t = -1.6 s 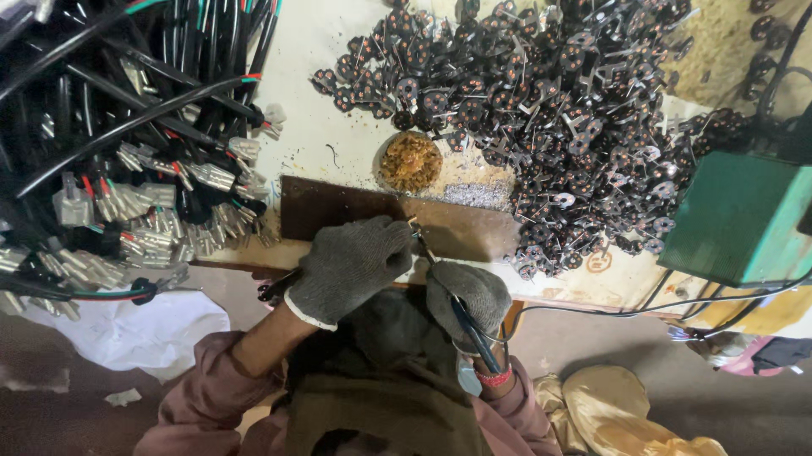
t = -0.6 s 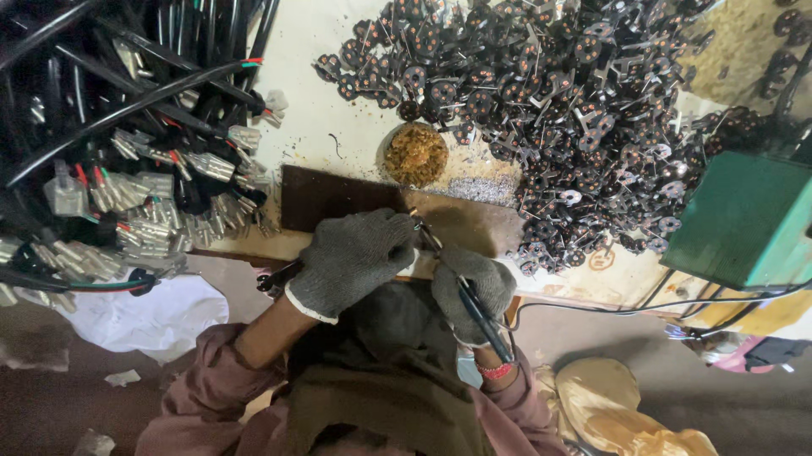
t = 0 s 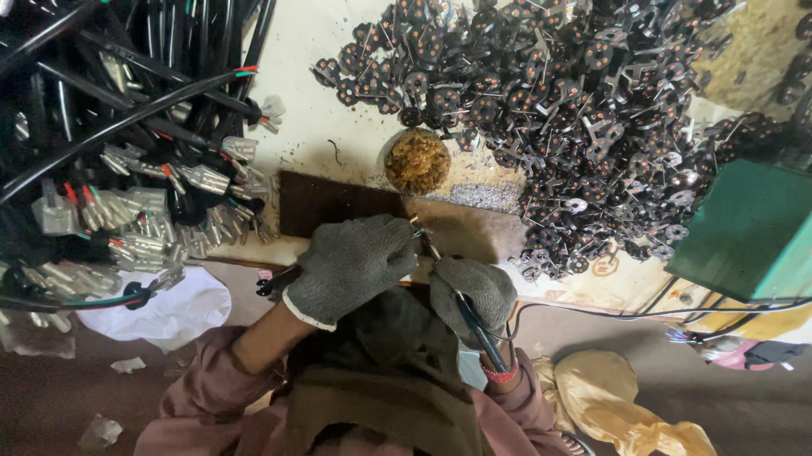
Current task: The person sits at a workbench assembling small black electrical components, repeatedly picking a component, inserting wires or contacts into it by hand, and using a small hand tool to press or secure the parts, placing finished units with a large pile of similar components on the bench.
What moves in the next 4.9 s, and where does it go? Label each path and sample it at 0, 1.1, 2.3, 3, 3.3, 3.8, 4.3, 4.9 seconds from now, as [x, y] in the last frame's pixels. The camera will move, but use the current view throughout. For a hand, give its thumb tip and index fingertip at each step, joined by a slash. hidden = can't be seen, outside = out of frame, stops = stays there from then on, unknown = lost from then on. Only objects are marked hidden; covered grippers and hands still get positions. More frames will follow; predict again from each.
blue-handled soldering iron: [468, 313] [485, 340] [453, 304] [461, 309] [466, 311] [472, 301] [480, 287] [474, 297]
black cable with red and green wires and small round component: [415, 224] [421, 244] [422, 238] [410, 241] [421, 248] [423, 243] [425, 246] [428, 248]
left hand: [411, 251]/[404, 244] [412, 262]/[412, 251] [406, 245]/[402, 241] [386, 275]/[397, 258] [397, 271]/[400, 259] [407, 263]/[409, 248] [394, 266]/[394, 250] [399, 265]/[403, 254]
right hand: [433, 290]/[446, 271] [491, 306]/[485, 298] [422, 273]/[434, 250] [412, 278]/[446, 267] [420, 281]/[456, 265] [431, 277]/[466, 254] [468, 263]/[474, 240] [427, 270]/[464, 250]

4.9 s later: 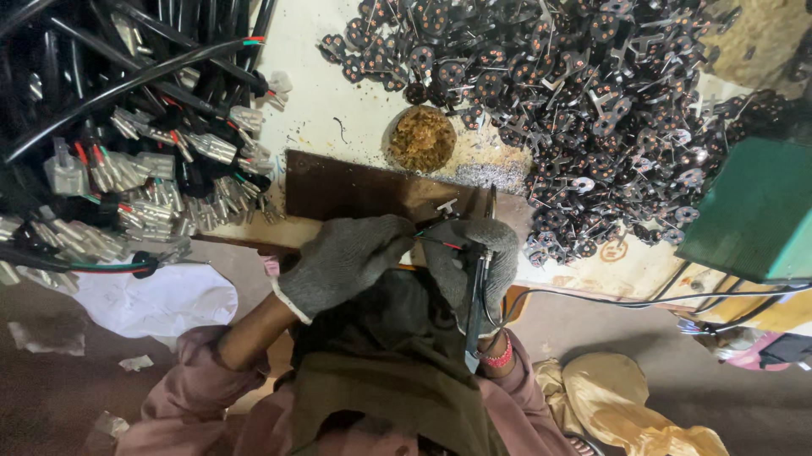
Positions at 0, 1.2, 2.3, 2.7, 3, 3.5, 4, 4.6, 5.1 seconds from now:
blue-handled soldering iron: [481, 279] [474, 283] [473, 269] [481, 273] [482, 282] [483, 271] [486, 283] [461, 275] [462, 276]
black cable with red and green wires and small round component: [434, 228] [409, 222] [421, 210] [429, 221] [426, 222] [435, 222] [383, 96] [418, 223] [423, 216]
left hand: [405, 244]/[409, 233] [392, 252]/[393, 243] [404, 239]/[406, 228] [417, 250]/[418, 244] [407, 247]/[408, 238] [416, 246]/[417, 245] [393, 136]/[385, 131] [403, 260]/[410, 243] [412, 232]/[413, 219]
right hand: [433, 253]/[470, 231] [421, 259]/[458, 229] [480, 238]/[467, 222] [434, 247]/[474, 226] [445, 250]/[486, 234] [441, 242]/[472, 227] [456, 241]/[488, 235] [424, 241]/[445, 228] [435, 238]/[452, 222]

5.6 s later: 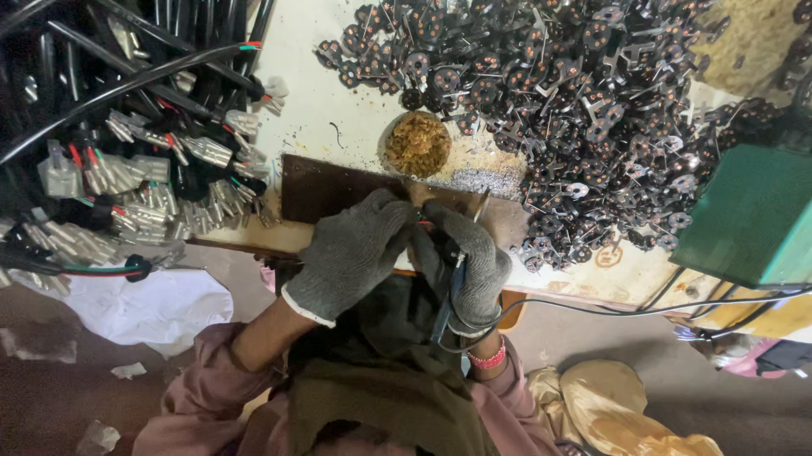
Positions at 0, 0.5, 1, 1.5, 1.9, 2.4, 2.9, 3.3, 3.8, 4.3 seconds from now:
blue-handled soldering iron: [458, 274] [483, 310] [457, 302] [460, 299] [458, 300] [455, 298] [457, 298] [462, 301] [522, 307] [488, 187]
black cable with red and green wires and small round component: [421, 222] [421, 222] [420, 214] [422, 219] [422, 217] [423, 216] [422, 215] [425, 217] [420, 217] [392, 205]
left hand: [409, 233]/[410, 220] [416, 225]/[405, 221] [417, 229]/[411, 224] [415, 229]/[411, 222] [417, 235]/[413, 221] [416, 230]/[411, 225] [416, 232]/[408, 226] [418, 232]/[411, 226] [411, 228]/[405, 220] [385, 214]/[386, 209]
right hand: [418, 238]/[450, 222] [452, 270]/[456, 256] [430, 272]/[444, 264] [433, 278]/[445, 264] [433, 278]/[447, 266] [426, 274]/[443, 260] [430, 273]/[443, 262] [432, 272]/[447, 263] [499, 290]/[499, 267] [471, 148]/[496, 135]

